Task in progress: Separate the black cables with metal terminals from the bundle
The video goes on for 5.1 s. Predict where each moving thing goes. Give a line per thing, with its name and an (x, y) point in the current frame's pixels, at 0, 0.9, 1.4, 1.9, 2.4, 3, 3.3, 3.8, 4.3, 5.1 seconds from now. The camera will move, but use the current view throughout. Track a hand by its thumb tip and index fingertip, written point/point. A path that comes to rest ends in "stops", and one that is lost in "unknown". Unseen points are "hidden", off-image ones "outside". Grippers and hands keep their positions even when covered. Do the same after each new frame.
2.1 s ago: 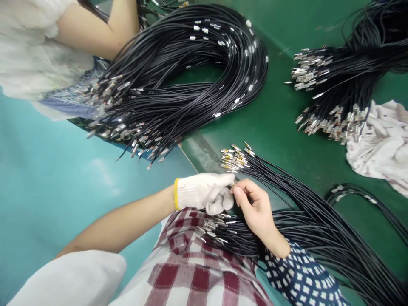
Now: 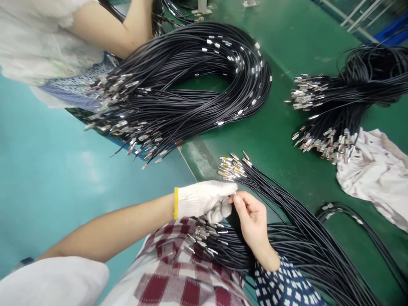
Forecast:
black cable with metal terminal: (235, 195) (240, 181) hidden hidden hidden hidden hidden hidden hidden hidden
black cable with metal terminal: hidden hidden (240, 195) (238, 204) (232, 200) (232, 199) (231, 199) (237, 193) (238, 197) (239, 197)
left hand: (235, 188)/(231, 194) (230, 238)/(222, 234) (228, 193)/(229, 196) (231, 195)/(232, 203) (227, 194)/(225, 205) (227, 193)/(221, 205) (225, 193)/(219, 206) (239, 189)/(232, 197) (242, 186)/(233, 201) (241, 187)/(235, 204)
right hand: (234, 193)/(227, 206) (246, 185)/(245, 185) (254, 199)/(250, 202) (242, 205)/(238, 210) (235, 201)/(232, 211) (234, 199)/(231, 209) (233, 198)/(231, 210) (238, 196)/(237, 206) (238, 198)/(232, 209) (240, 195)/(234, 209)

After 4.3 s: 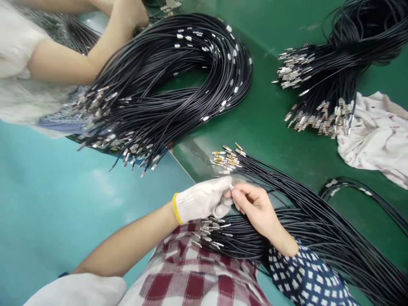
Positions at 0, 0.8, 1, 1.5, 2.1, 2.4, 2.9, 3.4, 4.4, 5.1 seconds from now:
black cable with metal terminal: hidden hidden hidden hidden hidden hidden (228, 196) (228, 193) (238, 187) (238, 187)
left hand: (234, 177)/(229, 194) (234, 179)/(231, 196) (235, 180)/(230, 197) (236, 181)/(230, 196) (228, 218)/(229, 214) (228, 214)/(224, 215) (223, 184)/(221, 195) (221, 182)/(224, 192) (236, 175)/(251, 185) (235, 177)/(253, 184)
right hand: (231, 190)/(228, 201) (232, 186)/(230, 201) (232, 187)/(232, 202) (232, 187)/(231, 202) (233, 193)/(230, 192) (237, 184)/(239, 188) (230, 197)/(230, 206) (227, 194)/(224, 208) (238, 187)/(233, 202) (237, 188)/(235, 203)

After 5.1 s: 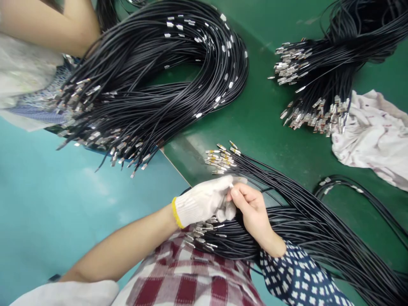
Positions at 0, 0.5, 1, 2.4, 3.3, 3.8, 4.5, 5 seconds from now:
black cable with metal terminal: (232, 187) (231, 188) (241, 176) hidden hidden hidden hidden hidden
black cable with white-sleeved terminal: hidden hidden (235, 209) (223, 208) stops
bundle of black cables with yellow-marked terminals: (303, 196) (303, 196) (303, 196) (307, 207) (306, 204) (304, 203) (305, 203) (304, 200)
left hand: (229, 176)/(248, 183) (230, 178)/(244, 183) (225, 227)/(223, 227) (208, 173)/(212, 171) (221, 173)/(215, 176) (207, 165)/(209, 166) (206, 166)/(208, 168) (212, 164)/(214, 161)
right hand: (231, 188)/(229, 204) (230, 189)/(226, 204) (244, 174)/(247, 176) (235, 187)/(235, 187) (241, 166)/(238, 170) (242, 170)/(239, 173) (240, 165)/(237, 167) (238, 166)/(238, 166)

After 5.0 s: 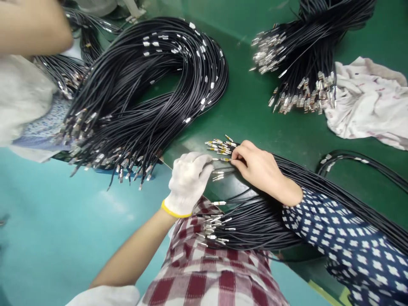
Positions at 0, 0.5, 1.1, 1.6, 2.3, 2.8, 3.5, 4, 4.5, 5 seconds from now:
black cable with white-sleeved terminal: (226, 202) (226, 202) (226, 202) (226, 202) (226, 202) (226, 202) (230, 200) (228, 189) (228, 186) (230, 185)
black cable with yellow-marked terminal: (230, 161) (232, 168) (233, 165) (235, 165) (235, 170) (235, 171) hidden hidden hidden hidden
left hand: (209, 162)/(211, 159) (230, 170)/(232, 163) (218, 163)/(223, 159) (231, 167)/(232, 159) (229, 170)/(234, 165) (222, 150)/(225, 152) (208, 193)/(212, 197) (220, 185)/(222, 193) (229, 178)/(235, 178) (233, 178)/(226, 192)
right hand: (235, 159)/(234, 160) (234, 167)/(230, 167) (242, 164)/(237, 165) (239, 165)/(235, 167) (237, 169)/(235, 172) (237, 171)/(234, 171) (233, 199)/(233, 199) (228, 189)/(230, 194) (228, 186)/(228, 197) (227, 184)/(228, 197)

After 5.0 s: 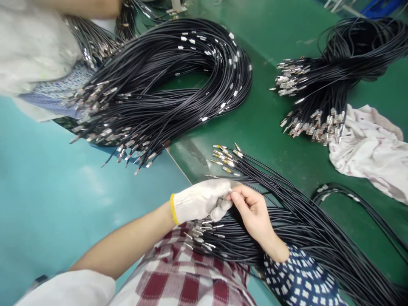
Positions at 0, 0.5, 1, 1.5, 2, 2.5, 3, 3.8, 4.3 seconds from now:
black cable with white-sleeved terminal: (231, 192) (231, 191) (238, 185) (220, 205) stops
left hand: (237, 186)/(226, 198) (236, 185)/(227, 198) (234, 183)/(235, 190) (195, 179)/(200, 176) (211, 185)/(209, 186) (212, 185)/(208, 187) (215, 185)/(212, 182) (232, 178)/(231, 187) (232, 178)/(227, 189)
right hand: (231, 191)/(228, 203) (232, 192)/(225, 201) (240, 190)/(241, 181) (232, 187)/(229, 186) (233, 186)/(228, 186) (231, 186)/(227, 185) (230, 185)/(231, 188) (228, 185)/(230, 196) (228, 184)/(231, 194)

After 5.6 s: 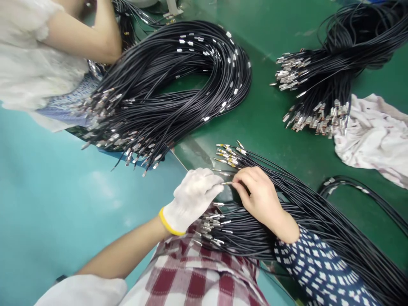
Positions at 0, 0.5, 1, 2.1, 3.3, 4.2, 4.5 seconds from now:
left hand: (221, 184)/(221, 185) (228, 179)/(229, 191) (231, 173)/(228, 194) (239, 129)/(260, 150) (235, 130)/(263, 150) (250, 140)/(270, 158) (252, 141)/(271, 160)
right hand: (235, 180)/(234, 184) (233, 184)/(233, 189) (233, 184)/(235, 194) (228, 186)/(236, 198) (227, 179)/(231, 190) stops

